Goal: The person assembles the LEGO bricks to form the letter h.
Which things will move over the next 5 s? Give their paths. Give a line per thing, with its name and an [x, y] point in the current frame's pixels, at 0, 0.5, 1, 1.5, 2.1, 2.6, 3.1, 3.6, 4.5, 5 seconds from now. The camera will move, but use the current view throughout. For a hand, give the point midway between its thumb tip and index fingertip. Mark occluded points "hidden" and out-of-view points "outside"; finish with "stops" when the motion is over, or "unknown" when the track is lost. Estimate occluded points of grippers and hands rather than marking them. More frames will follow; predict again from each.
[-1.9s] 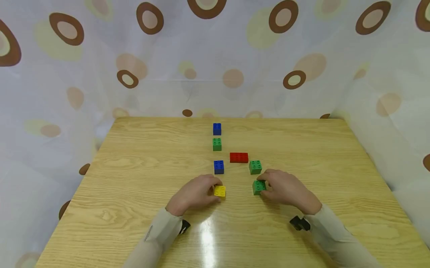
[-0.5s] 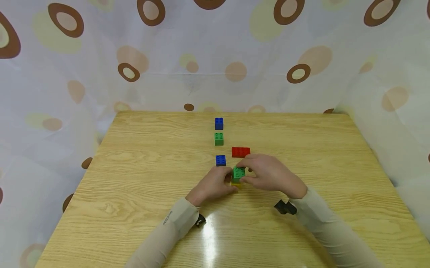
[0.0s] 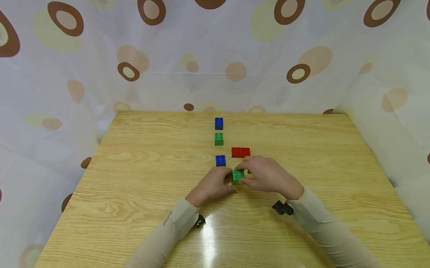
yellow square LEGO brick: hidden hidden hidden hidden [232, 186] [199, 173] [181, 161] stops
green square LEGO brick: [238, 176] [238, 176] [237, 175] [238, 176] [229, 175] [198, 163] [177, 151] stops
left hand: [241, 183] [241, 183] [242, 182] [241, 180] [234, 180] [205, 167] [185, 153] [186, 155] [213, 145] [229, 158]
right hand: [243, 175] [242, 175] [243, 178] [242, 178] [249, 163] [261, 160] stops

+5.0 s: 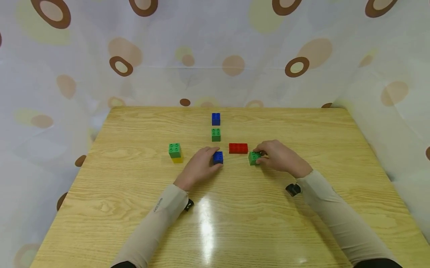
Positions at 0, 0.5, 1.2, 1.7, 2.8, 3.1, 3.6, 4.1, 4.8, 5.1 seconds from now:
blue square LEGO brick: [218, 157] [219, 158] [229, 168] [229, 169] [229, 170] [229, 170] [230, 172] stops
green square LEGO brick: [255, 158] [254, 158] [254, 158] [254, 158] [247, 154] [240, 155] [230, 162] stops
left hand: [226, 155] [226, 157] [236, 168] [236, 170] [234, 171] stops
right hand: [258, 156] [258, 156] [258, 156] [258, 156] [252, 154] [244, 155] [234, 162] stops

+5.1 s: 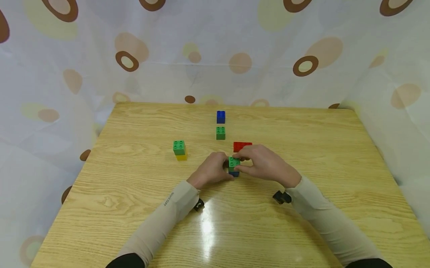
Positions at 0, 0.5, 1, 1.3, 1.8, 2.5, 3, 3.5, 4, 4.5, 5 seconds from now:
yellow square LEGO brick: [181, 158] [181, 158] [181, 158] [181, 158] [181, 158] [181, 158] [181, 158] [183, 158] [188, 160] [209, 165] [222, 172]
green square LEGO brick: [179, 147] [179, 147] [179, 147] [179, 147] [179, 147] [179, 147] [179, 147] [180, 149] [185, 149] [207, 153] [221, 160]
blue square LEGO brick: [234, 173] [234, 174] [235, 175] [235, 175] [234, 175] [234, 175] [234, 175] [233, 175] [232, 172] [241, 168] [248, 171]
green square LEGO brick: [234, 163] [234, 163] [234, 165] [235, 165] [235, 165] [235, 165] [235, 165] [235, 165] [234, 162] [244, 157] [250, 159]
left hand: [237, 172] [237, 173] [237, 173] [237, 173] [233, 174] [228, 167] [196, 146] [189, 147] [195, 147] [216, 152] [230, 159]
right hand: [238, 164] [239, 164] [238, 165] [238, 165] [239, 166] [238, 166] [239, 164] [239, 165] [239, 163] [247, 158] [254, 160]

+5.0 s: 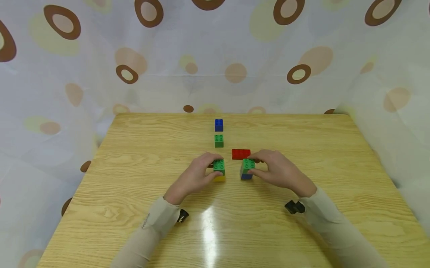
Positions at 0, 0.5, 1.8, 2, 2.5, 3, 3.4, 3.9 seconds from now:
green square LEGO brick: [219, 167] [221, 170] [223, 172] [224, 172] [227, 172] [228, 172] [230, 171] [232, 172]
left hand: [228, 165] [230, 169] [231, 172] [233, 173] [235, 174] [237, 175] [239, 174] [241, 174]
right hand: [252, 165] [253, 170] [264, 151] [259, 143] [247, 148] [248, 156] [247, 149] [247, 149]

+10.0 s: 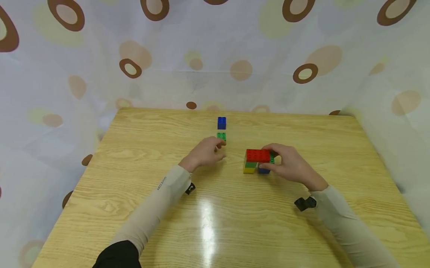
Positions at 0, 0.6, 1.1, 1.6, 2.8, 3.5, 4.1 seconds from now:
red rectangular LEGO brick: [258, 156] [264, 157] [263, 157] [263, 157] [263, 158] [267, 158] [268, 158]
green square LEGO brick: [221, 137] [223, 137] [221, 137] [222, 137] [260, 142] [261, 150] [261, 150]
left hand: [230, 150] [227, 136] [227, 138] [227, 138] [263, 144] [265, 151] [261, 156]

